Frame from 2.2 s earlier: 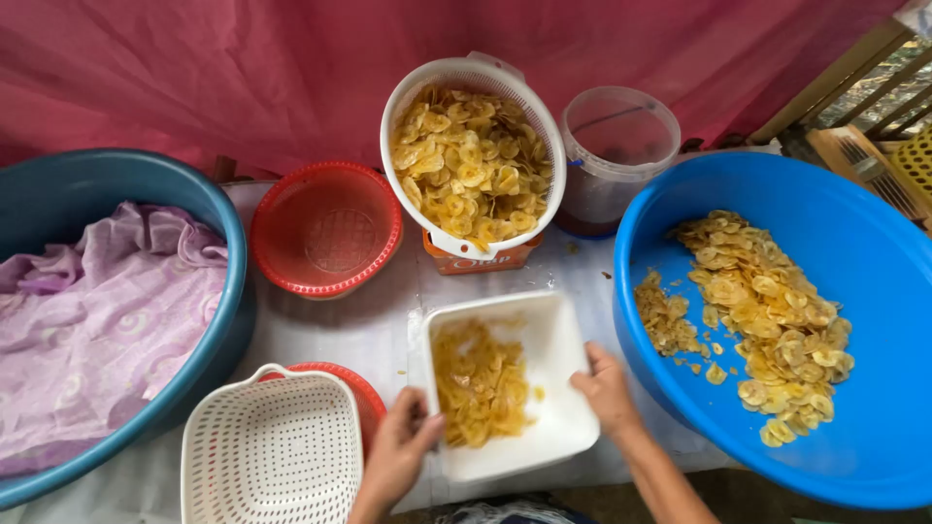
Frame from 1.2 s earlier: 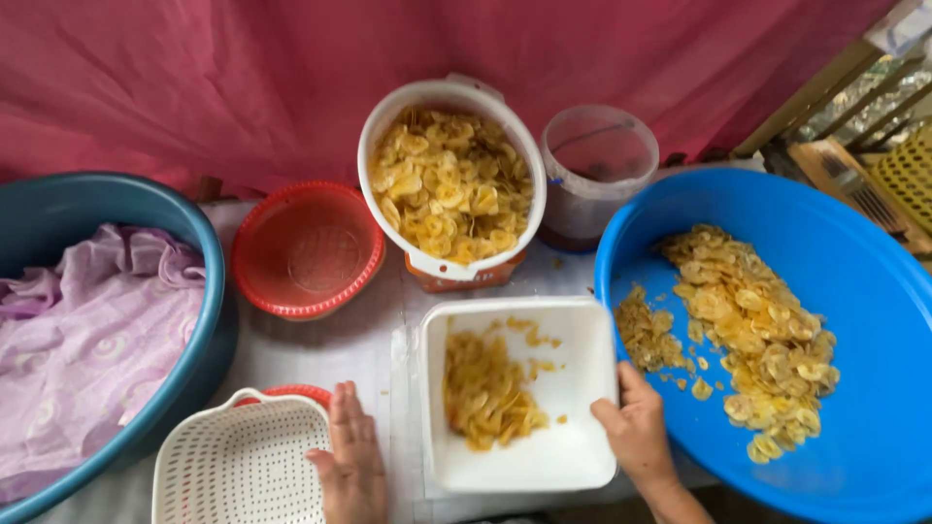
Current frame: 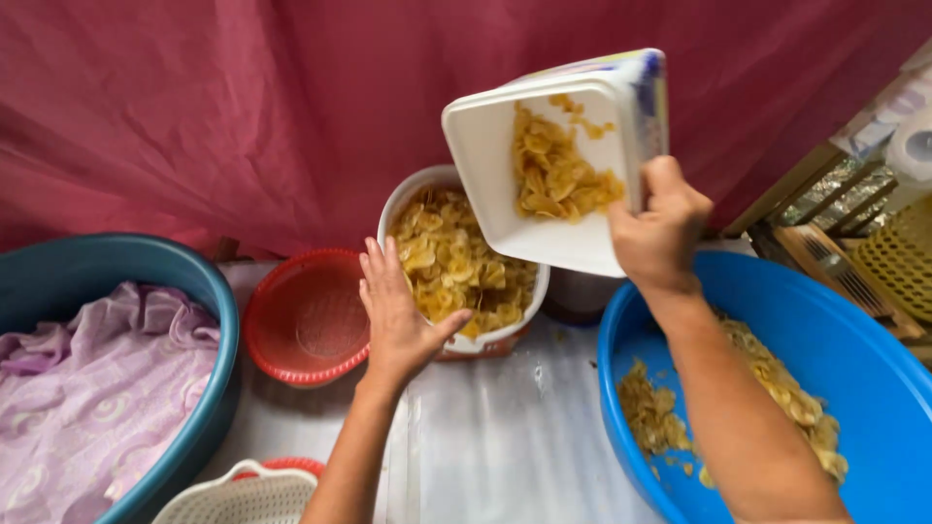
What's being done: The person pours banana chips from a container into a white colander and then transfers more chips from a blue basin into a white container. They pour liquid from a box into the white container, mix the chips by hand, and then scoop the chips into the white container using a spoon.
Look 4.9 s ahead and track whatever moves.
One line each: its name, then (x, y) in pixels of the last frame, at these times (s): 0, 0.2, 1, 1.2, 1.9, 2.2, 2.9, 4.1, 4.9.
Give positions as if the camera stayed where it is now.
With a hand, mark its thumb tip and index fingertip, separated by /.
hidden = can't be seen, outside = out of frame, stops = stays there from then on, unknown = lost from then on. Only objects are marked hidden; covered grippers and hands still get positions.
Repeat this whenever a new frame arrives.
white square plastic tub: (556, 163) (522, 127) (497, 96) (497, 93) (480, 113) (468, 119) (470, 112) (525, 469) (484, 456)
left hand: (472, 319)/(387, 241) (497, 315)/(426, 232) (498, 296)/(440, 213) (508, 293)/(447, 212) (400, 192)/(381, 189) (341, 182)/(391, 180) (342, 181)/(379, 180) (389, 291)/(373, 279) (429, 326)/(434, 323)
right hand: (626, 189)/(640, 189) (572, 166)/(578, 160) (537, 137)/(539, 138) (532, 134)/(534, 142) (538, 154)/(544, 166) (530, 169)/(542, 183) (529, 166)/(533, 178) (590, 470)/(582, 444) (573, 272)/(576, 261)

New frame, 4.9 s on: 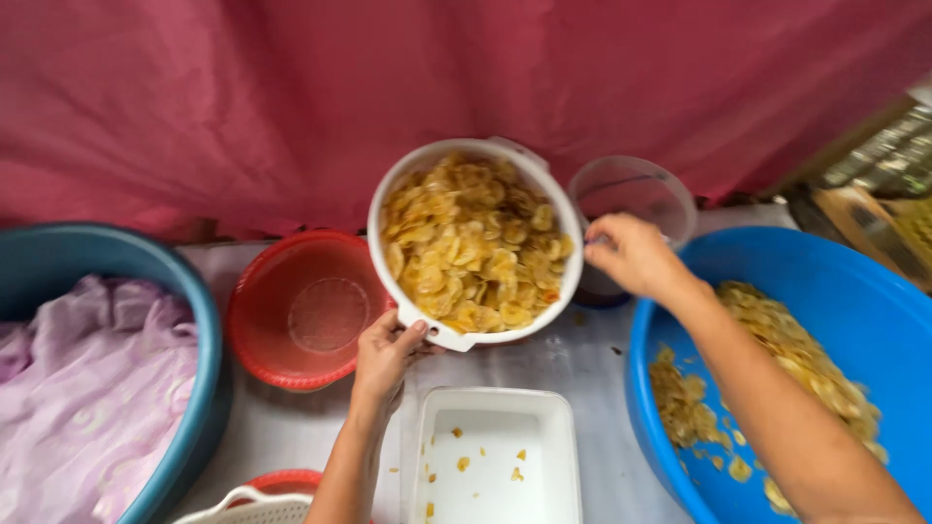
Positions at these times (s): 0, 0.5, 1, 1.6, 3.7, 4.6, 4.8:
round white colander: (475, 242) (462, 243) (452, 258) stops
red plastic colander: (309, 309) (295, 322) (290, 361) outside hidden outside outside
beige plastic bowl: hidden hidden (227, 319) (303, 319) (441, 507) (452, 495) (304, 445)
left hand: (423, 320)/(429, 315) (337, 385)/(334, 365) (268, 445)/(254, 453) outside unknown
right hand: (588, 252)/(590, 237) (536, 191)/(543, 169) (532, 201)/(533, 167) (375, 394)/(349, 386) (852, 453)/(847, 441) (553, 516)/(523, 496) (408, 506)/(397, 487)

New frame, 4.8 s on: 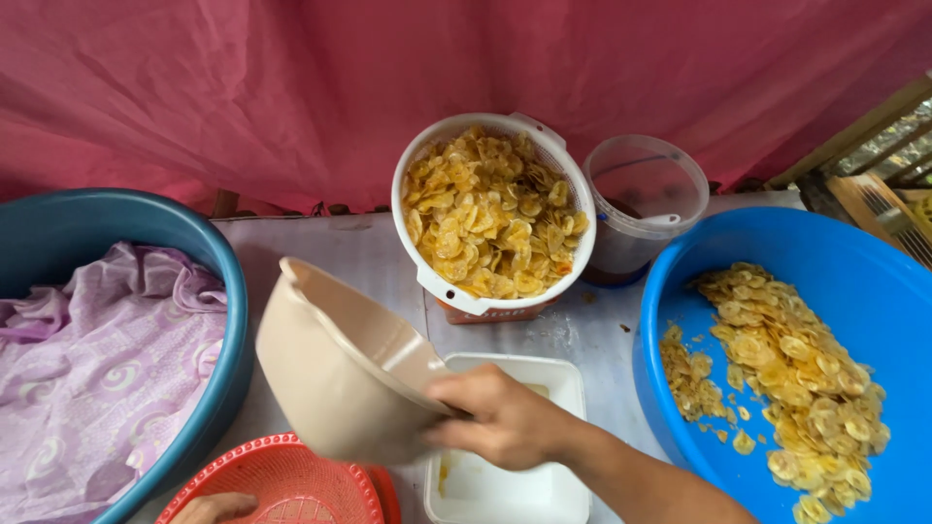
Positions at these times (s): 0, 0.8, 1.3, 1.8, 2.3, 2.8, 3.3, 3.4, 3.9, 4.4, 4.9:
round white colander: (494, 213) (494, 213) (527, 165) (555, 113) (556, 167) (548, 162) (532, 186) (505, 190) (344, 254) (349, 268) (350, 268)
beige plastic bowl: (354, 364) (393, 289) (393, 289) (393, 289) (393, 289) (393, 289) (393, 289) (393, 289) hidden hidden hidden
orange Otap box: (492, 314) (492, 314) (492, 314) (492, 314) (492, 314) (492, 314) (492, 314) (492, 314) (492, 314) (492, 314) (497, 254)
left hand: (258, 512)/(245, 498) (389, 221)/(376, 213) (408, 184)/(403, 178) (423, 153)/(417, 150) (424, 167)/(415, 166) (423, 191)/(417, 189) (411, 189)/(410, 193) (377, 205)/(377, 208) (246, 312)/(240, 316) (280, 343)/(262, 342) (283, 337)/(276, 344)
right hand: (442, 433)/(431, 416) (582, 256)/(587, 248) (595, 206)/(590, 185) (623, 152)/(620, 135) (622, 153)/(620, 142) (617, 175)/(616, 164) (603, 208)/(595, 191) (579, 210)/(570, 192) (435, 244)/(427, 230) (428, 248)/(427, 236) (547, 257)/(556, 250)

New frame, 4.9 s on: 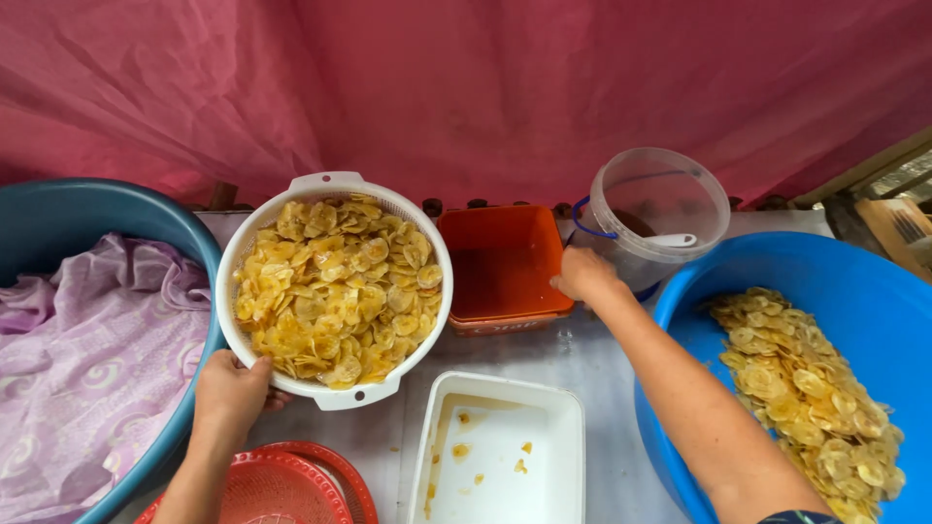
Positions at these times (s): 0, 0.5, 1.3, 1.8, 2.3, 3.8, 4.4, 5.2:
orange Otap box: (504, 268) (542, 310) (656, 460) outside outside outside (624, 411) (514, 294)
left hand: (266, 353)/(259, 360) (271, 362)/(272, 367) (276, 353)/(271, 356) (271, 359)/(269, 361) (270, 358)/(263, 360) (273, 360)/(264, 362) (274, 360)/(254, 358) (212, 473)/(186, 424)
right hand: (559, 275)/(568, 266) (612, 294)/(618, 294) (705, 297)/(711, 284) (576, 430)/(536, 383) (529, 495)/(546, 464) (488, 511)/(506, 492) (662, 281)/(628, 255) (578, 307)/(587, 295)

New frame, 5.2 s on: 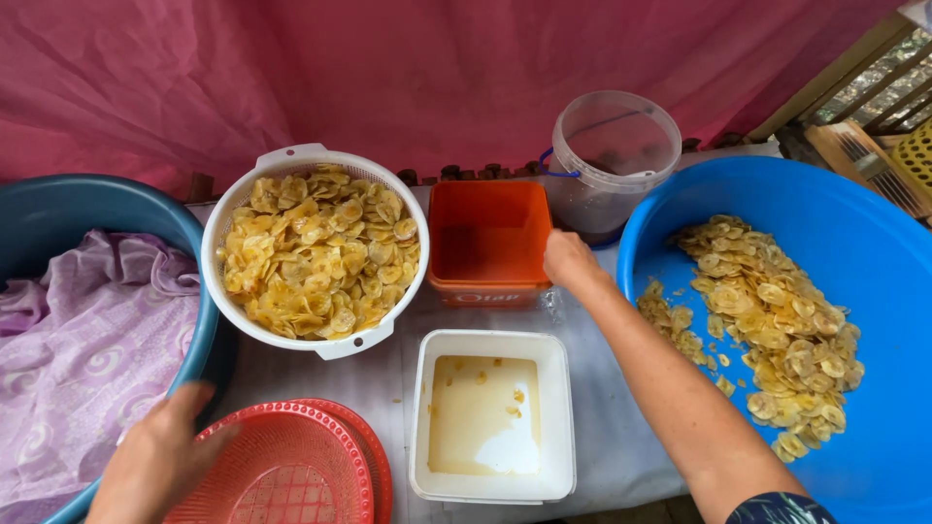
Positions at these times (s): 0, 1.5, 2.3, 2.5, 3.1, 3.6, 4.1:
white square plastic tub: (492, 416) (488, 420) (526, 422) (518, 404) (549, 328) stops
red plastic colander: (284, 470) (519, 233) (520, 206) stops
orange Otap box: (491, 242) (492, 281) stops
left hand: (230, 428)/(200, 387) (415, 412)/(387, 379) (447, 442)/(438, 437) (447, 432)/(438, 429) (434, 396)/(408, 380) (417, 388)/(391, 371) (501, 349)/(487, 323)
right hand: (553, 251)/(559, 240) (564, 292)/(570, 282) (555, 291)/(561, 281) (574, 301)/(582, 279) (704, 347)/(712, 316) (652, 292)/(650, 282) (672, 357)/(667, 323)

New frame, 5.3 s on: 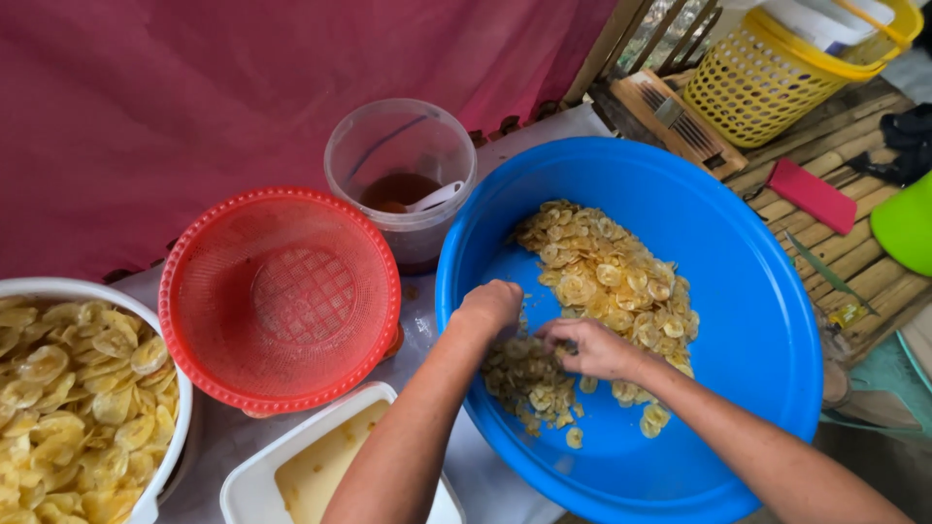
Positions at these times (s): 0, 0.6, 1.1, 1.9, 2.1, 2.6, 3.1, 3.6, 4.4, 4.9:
handful of banana chips: hidden hidden hidden hidden hidden hidden hidden (549, 250) (554, 234) (573, 221)
left hand: (505, 321)/(509, 308) (521, 350)/(519, 330) (524, 293)/(523, 282) (464, 364)/(458, 330) (446, 372)/(438, 341) (466, 351)/(458, 329) (536, 289)/(527, 267) (524, 260)/(521, 217) (525, 263)/(523, 199) (560, 264)/(556, 194)
right hand: (559, 367)/(548, 349) (542, 374)/(543, 330) (544, 313)/(533, 281) (492, 316)/(496, 261) (498, 293)/(491, 270) (510, 266)/(510, 254) (577, 269)/(571, 216) (564, 284)/(565, 214) (569, 271)/(580, 191) (574, 254)/(575, 205)

